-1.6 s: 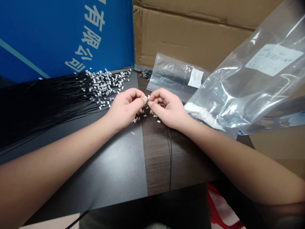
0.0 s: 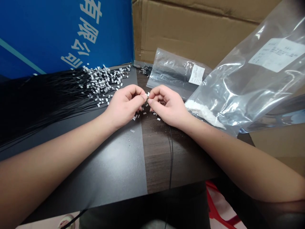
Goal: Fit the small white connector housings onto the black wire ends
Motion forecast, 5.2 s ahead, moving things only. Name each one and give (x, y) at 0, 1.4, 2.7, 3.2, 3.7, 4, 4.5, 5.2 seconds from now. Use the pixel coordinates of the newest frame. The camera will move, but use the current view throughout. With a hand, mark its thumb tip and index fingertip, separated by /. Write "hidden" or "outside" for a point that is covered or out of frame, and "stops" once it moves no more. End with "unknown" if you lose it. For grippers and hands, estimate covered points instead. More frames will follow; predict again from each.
pair of thin black wires: (172, 143) (171, 143) (167, 142) (167, 143) (166, 142) stops

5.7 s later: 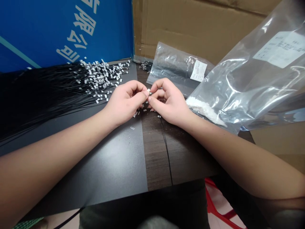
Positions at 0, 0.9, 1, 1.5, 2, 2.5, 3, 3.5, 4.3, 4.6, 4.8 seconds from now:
right hand: (147, 101)/(152, 94) (147, 100)/(152, 93) (147, 100)/(152, 93) (146, 100)/(152, 93) (145, 99)/(151, 94) (145, 99)/(151, 98) stops

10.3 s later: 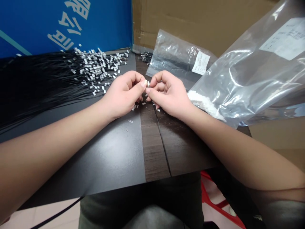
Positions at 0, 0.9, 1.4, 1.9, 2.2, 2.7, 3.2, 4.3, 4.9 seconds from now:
pair of thin black wires: (160, 132) (150, 85) stops
right hand: (141, 92)/(152, 88) (145, 86)/(151, 88) (147, 86)/(153, 87) (150, 88)/(154, 88) (150, 89)/(154, 88) stops

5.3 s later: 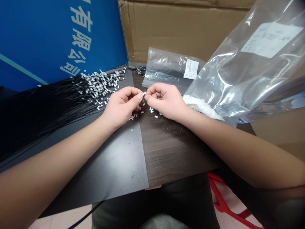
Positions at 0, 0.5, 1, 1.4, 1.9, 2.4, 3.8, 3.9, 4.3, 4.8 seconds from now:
small white connector housing: (144, 94) (143, 93) (144, 94) (143, 93) (143, 94) (140, 92) stops
left hand: (149, 96)/(143, 98) (144, 93)/(141, 96) (146, 95)/(140, 99) (145, 95)/(140, 98) (144, 93)/(139, 97) (142, 92)/(138, 96) stops
right hand: (146, 100)/(149, 100) (145, 99)/(148, 99) (146, 98)/(148, 100) (146, 99)/(148, 100) (145, 98)/(148, 100) (147, 97)/(147, 99) (145, 93)/(147, 98) (145, 93)/(147, 98) (144, 94)/(146, 98) (138, 91)/(146, 97)

